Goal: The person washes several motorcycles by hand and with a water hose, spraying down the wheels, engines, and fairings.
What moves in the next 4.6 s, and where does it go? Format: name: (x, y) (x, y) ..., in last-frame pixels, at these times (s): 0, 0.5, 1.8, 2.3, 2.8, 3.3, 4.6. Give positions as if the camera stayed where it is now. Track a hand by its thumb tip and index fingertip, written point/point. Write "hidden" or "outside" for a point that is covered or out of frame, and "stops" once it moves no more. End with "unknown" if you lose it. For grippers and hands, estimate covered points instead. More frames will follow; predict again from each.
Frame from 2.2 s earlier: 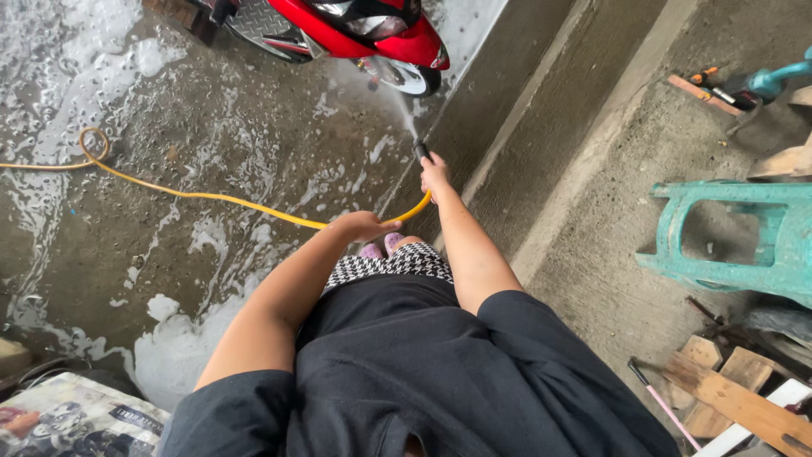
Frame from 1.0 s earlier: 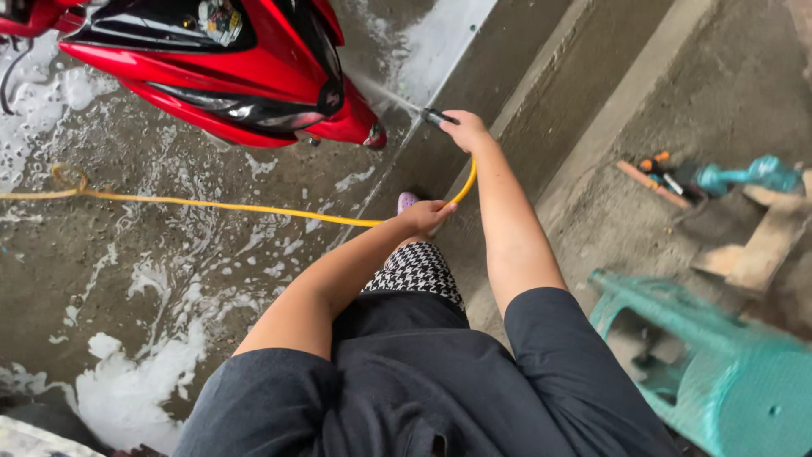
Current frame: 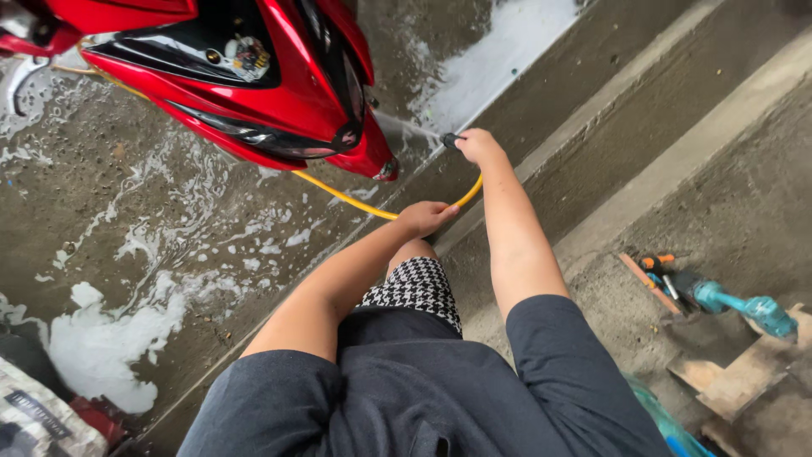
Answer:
yellow hose with black spray nozzle: (452, 141) (410, 193) (17, 142) outside outside outside outside
left hand: (457, 210)/(450, 215) (370, 257)/(367, 254) outside/(0, 214) outside outside outside outside
right hand: (454, 138)/(457, 136) (410, 184)/(417, 176) (55, 120)/(58, 131) outside outside outside outside

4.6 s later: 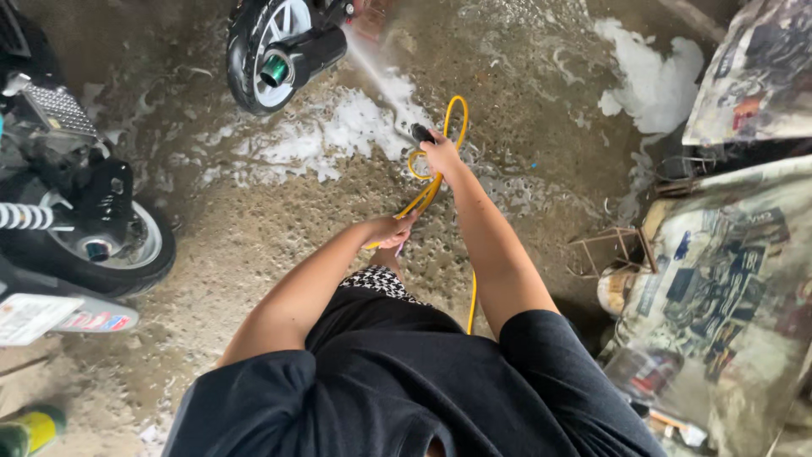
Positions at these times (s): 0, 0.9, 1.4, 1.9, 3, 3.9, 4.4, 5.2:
yellow hose with black spray nozzle: (422, 135) (236, 142) (225, 97) (244, 59) (170, 134) outside outside outside
left hand: (417, 215)/(393, 236) (194, 222)/(169, 245) (190, 169)/(183, 204) (204, 138)/(195, 170) (128, 226)/(123, 253) (127, 49)/(148, 76) outside outside
right hand: (421, 143)/(427, 129) (242, 152)/(256, 142) (237, 96)/(247, 103) (256, 72)/(268, 61) (169, 139)/(183, 129) outside outside outside

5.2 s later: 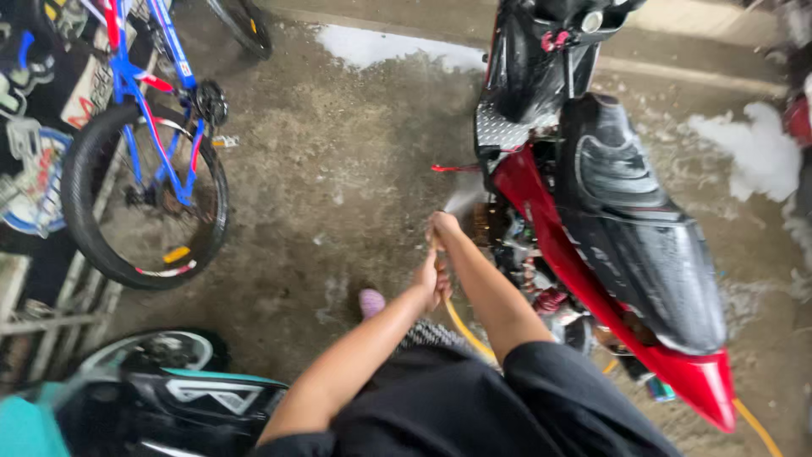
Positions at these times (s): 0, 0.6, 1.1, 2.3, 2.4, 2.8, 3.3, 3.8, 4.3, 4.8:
yellow hose with black spray nozzle: (440, 216) (406, 163) (386, 202) (380, 250) (381, 245) (383, 278) (416, 288) (415, 304) stops
left hand: (433, 245)/(438, 268) (412, 183)/(413, 193) (397, 216)/(393, 219) (344, 268)/(345, 279) (348, 262)/(344, 272) (332, 278)/(313, 281) (363, 298)/(342, 303) (368, 317)/(347, 323) (371, 323)/(349, 329) (369, 327)/(351, 326)
right hand: (426, 207)/(425, 211) (404, 194)/(388, 209) (368, 204)/(342, 218) (378, 255)/(368, 264) (375, 237)/(372, 255) (387, 279)/(372, 281) (414, 286)/(414, 293) (414, 302)/(413, 308) (414, 303)/(410, 310) (418, 296)/(403, 307)

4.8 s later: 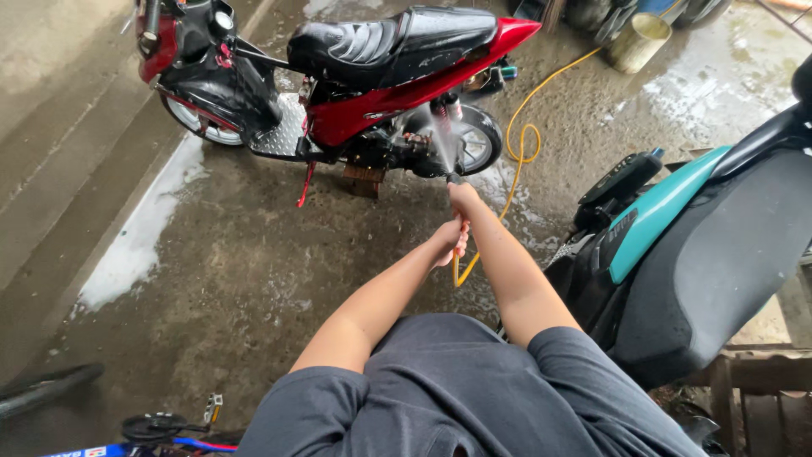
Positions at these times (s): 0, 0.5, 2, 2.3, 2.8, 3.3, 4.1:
yellow hose with black spray nozzle: (454, 180) (457, 176) (458, 167) (456, 165) (468, 162) (464, 183) (457, 183)
left hand: (468, 214)/(465, 229) (464, 206)/(465, 224) (471, 203)/(470, 216) (466, 189)/(468, 213) (470, 196)/(466, 216) (469, 206)/(466, 229) (468, 209)/(466, 231)
right hand: (447, 179)/(451, 197) (447, 176)/(454, 190) (448, 167)/(457, 178) (446, 162)/(454, 178) (457, 158)/(471, 158) (456, 181)/(460, 195) (454, 185)/(458, 197)

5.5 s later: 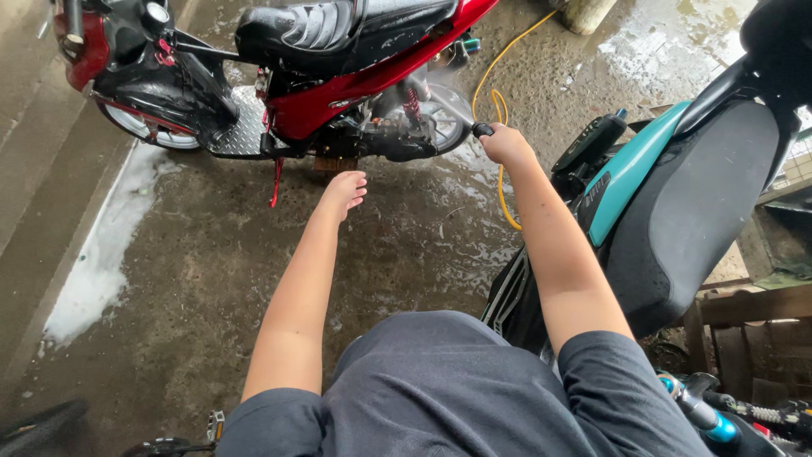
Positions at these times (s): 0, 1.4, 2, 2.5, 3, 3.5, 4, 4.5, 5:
yellow hose with black spray nozzle: (482, 129) (465, 115) (442, 122) (419, 131) (417, 122) (375, 152) (361, 175) (403, 108) (388, 113)
left hand: (361, 173)/(363, 174) (351, 181)/(353, 181) (332, 193)/(335, 194) (352, 177)/(356, 179) (329, 188)/(332, 188) (310, 198)/(314, 199) (298, 214)/(302, 215) (314, 200)/(319, 201) (334, 200)/(337, 200)
right hand: (483, 137)/(489, 130) (469, 124)/(477, 111) (443, 131)/(448, 116) (420, 138)/(429, 120) (416, 134)/(426, 120) (376, 160)/(385, 148) (361, 183)/(365, 169) (414, 116)/(413, 99) (393, 119)/(395, 102)

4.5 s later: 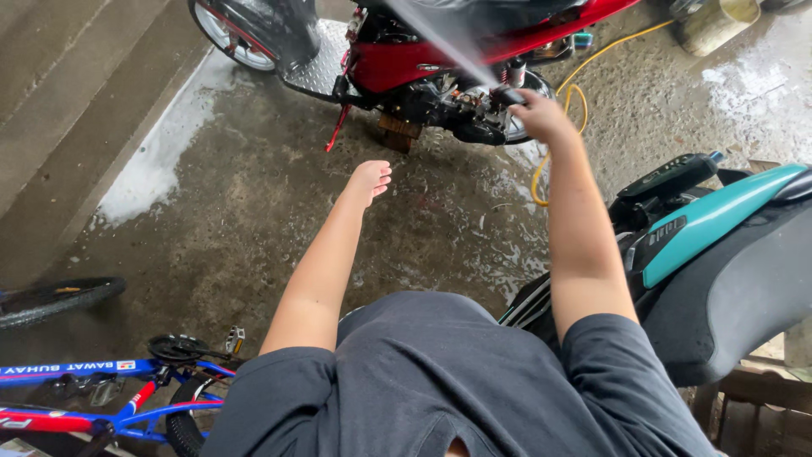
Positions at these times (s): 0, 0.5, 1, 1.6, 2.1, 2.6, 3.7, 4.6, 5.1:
yellow hose with black spray nozzle: (507, 96) (492, 99) (431, 140) (411, 187) (424, 200) (423, 217) (458, 230) (453, 248) (395, 218)
left hand: (385, 164)/(388, 165) (405, 169)/(407, 170) (374, 193)/(375, 192) (344, 220)/(348, 222) (333, 228)/(337, 229) (354, 232)/(357, 233) (362, 243)/(365, 244) (369, 244)/(371, 244) (320, 255)/(323, 255)
right hand: (517, 109)/(521, 90) (496, 107)/(503, 89) (436, 150)/(438, 131) (411, 199)/(417, 181) (423, 210)/(433, 192) (423, 228)/(432, 213) (455, 242)/(471, 226) (451, 259)/(462, 247) (396, 226)/(403, 212)

